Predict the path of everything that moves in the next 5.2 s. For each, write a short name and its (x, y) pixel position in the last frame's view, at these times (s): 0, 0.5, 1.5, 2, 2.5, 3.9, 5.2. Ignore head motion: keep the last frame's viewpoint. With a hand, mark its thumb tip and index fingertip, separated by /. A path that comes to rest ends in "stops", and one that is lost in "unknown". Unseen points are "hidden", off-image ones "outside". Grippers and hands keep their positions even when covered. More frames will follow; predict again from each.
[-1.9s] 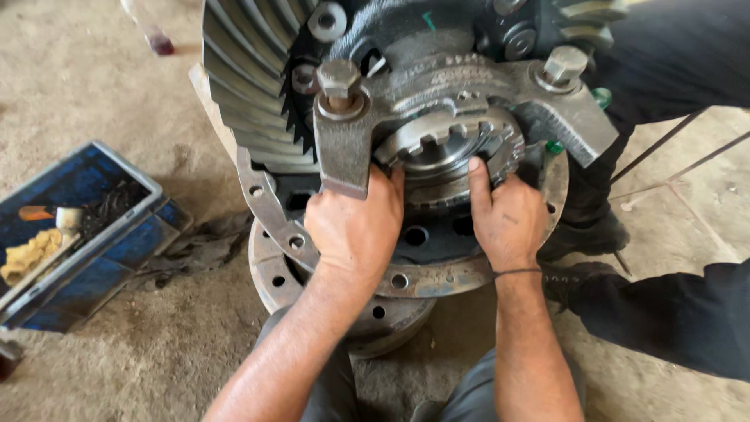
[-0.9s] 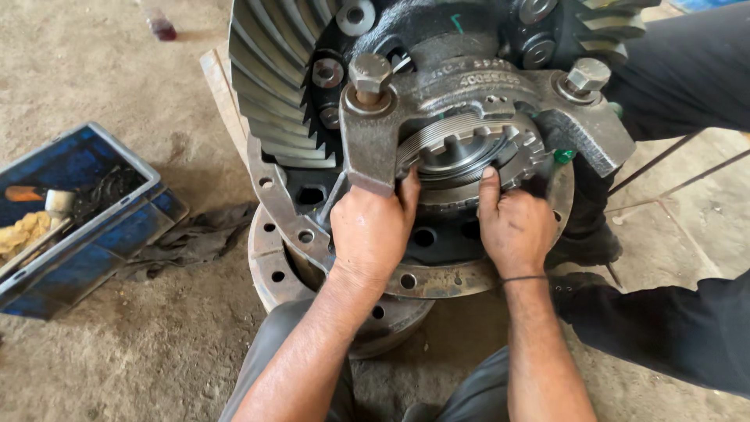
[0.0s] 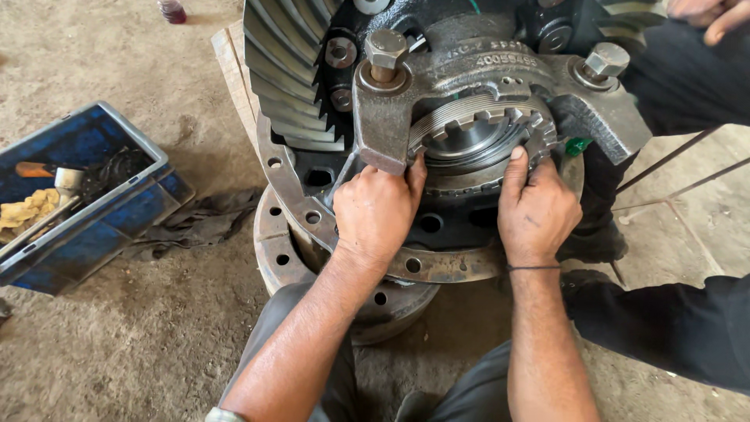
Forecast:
left hand: (421, 159)/(396, 179) (430, 152)/(402, 163) (420, 165)/(400, 190) (432, 176)/(408, 213) (418, 173)/(398, 208) (423, 151)/(395, 170) (417, 164)/(416, 80)
right hand: (516, 149)/(526, 168) (499, 157)/(514, 185) (527, 144)/(540, 140) (528, 128)/(551, 162) (519, 147)/(534, 159) (505, 143)/(517, 168) outside/(693, 84)

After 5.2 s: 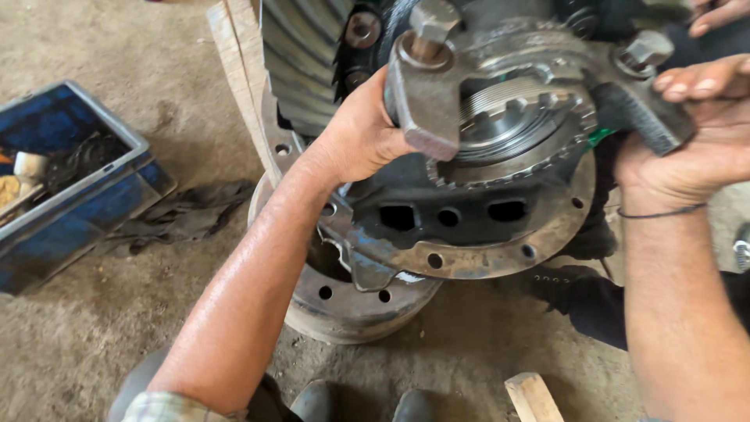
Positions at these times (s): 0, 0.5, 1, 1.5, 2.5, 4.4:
notched threaded steel adjuster ring: (513, 134) (513, 134) (506, 146) (504, 143) (565, 153) (513, 145)
steel bearing cap with two bolts: (537, 56) (554, 46) (517, 84) (504, 79) (568, 77) (559, 57)
left hand: (444, 153)/(440, 65) (440, 146)/(423, 68) (439, 165)/(459, 88) (459, 166)/(468, 84) (454, 178)/(452, 85) (515, 109)/(425, 44)
right hand: outside/(717, 79) (705, 81)/(671, 78) (491, 193)/(515, 166) (497, 161)/(513, 191) outside/(648, 0) outside/(717, 110)

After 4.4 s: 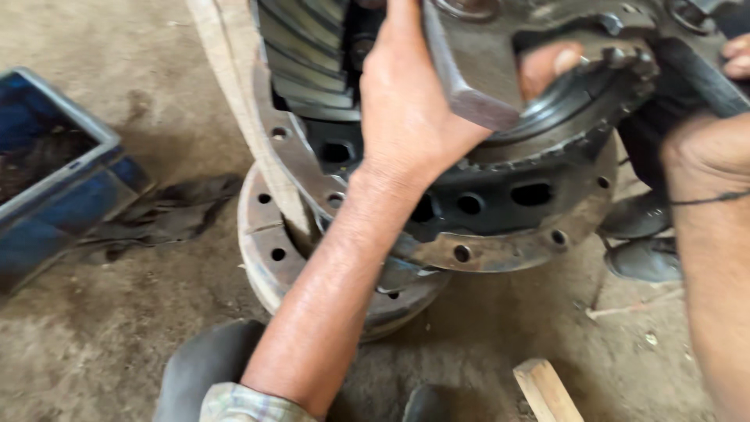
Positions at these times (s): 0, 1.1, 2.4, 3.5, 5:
notched threaded steel adjuster ring: (560, 111) (553, 91) (553, 91) (573, 138) hidden
left hand: (559, 69)/outside (420, 135)/(409, 71) (451, 133)/(432, 62) (496, 132)/(400, 2) (457, 114)/(423, 73)
right hand: outside/(743, 76) outside/(713, 127) outside/(700, 98) (632, 152)/(618, 153) outside

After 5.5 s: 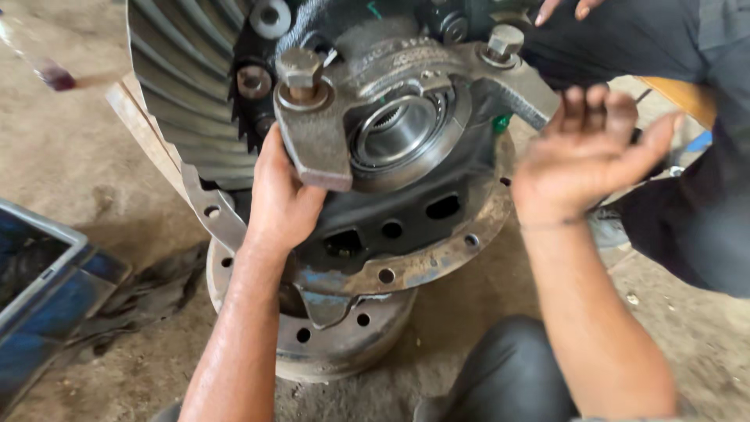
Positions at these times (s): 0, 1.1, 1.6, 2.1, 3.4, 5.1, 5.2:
notched threaded steel adjuster ring: hidden hidden hidden outside (419, 149) (373, 173) (381, 172)
steel bearing cap with two bolts: (412, 70) (422, 73) (426, 67) (420, 81) (427, 68) (407, 138) (404, 141)
left hand: (331, 161)/(312, 121) (343, 167)/(316, 115) (345, 156)/(315, 109) (361, 151)/(316, 100) (362, 158)/(320, 97) (358, 161)/(346, 120) (352, 162)/(346, 120)
right hand: (682, 129)/(616, 112) (684, 90)/(606, 91) outside unknown

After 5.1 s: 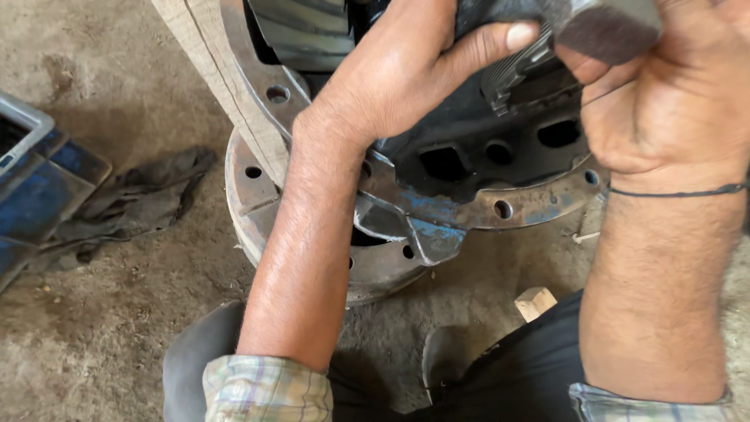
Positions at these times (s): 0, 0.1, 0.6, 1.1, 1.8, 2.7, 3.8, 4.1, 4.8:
notched threaded steel adjuster ring: (545, 64) (543, 68) (573, 58) (615, 19) (612, 21) (608, 26) (615, 18) stops
steel bearing cap with two bolts: (598, 18) (597, 22) (567, 3) outside outside outside outside outside outside
left hand: (514, 45)/outside (510, 45)/outside (504, 40)/outside (492, 44)/outside (503, 46)/outside stops
right hand: outside outside outside (546, 20)/(544, 16) outside outside (539, 28)/(537, 14) (561, 7)/(548, 25) (573, 6)/(559, 29)

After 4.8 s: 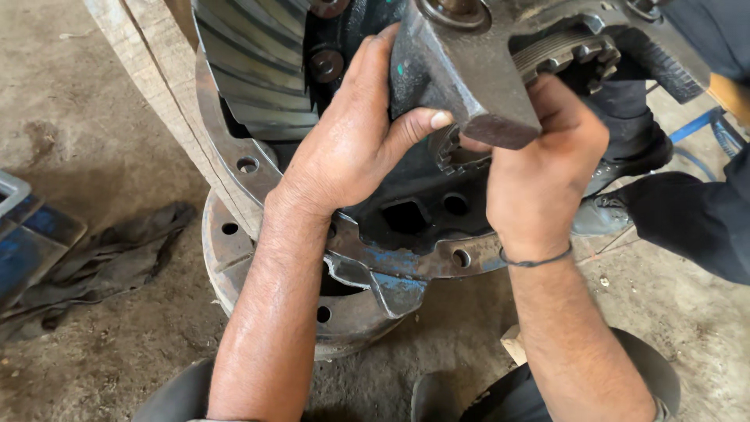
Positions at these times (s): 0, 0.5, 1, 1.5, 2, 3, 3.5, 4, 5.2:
steel bearing cap with two bolts: (551, 14) (563, 6) (565, 4) (556, 6) (560, 6) (547, 4) (513, 4) (516, 5) (563, 7)
left hand: (445, 121)/(392, 24) (449, 120)/(400, 20) (453, 119)/(405, 20) (441, 120)/(398, 20) (442, 120)/(398, 20) (432, 125)/(381, 20) (446, 81)/(379, 31) (454, 95)/(376, 29) (478, 90)/outside
right hand: (496, 88)/(489, 105) (600, 46)/(518, 27) (602, 29)/(536, 11) (461, 108)/(459, 82) (564, 39)/(494, 48) (594, 107)/(601, 116) (583, 85)/(561, 61) (576, 93)/(553, 72) (433, 170)/(583, 63)

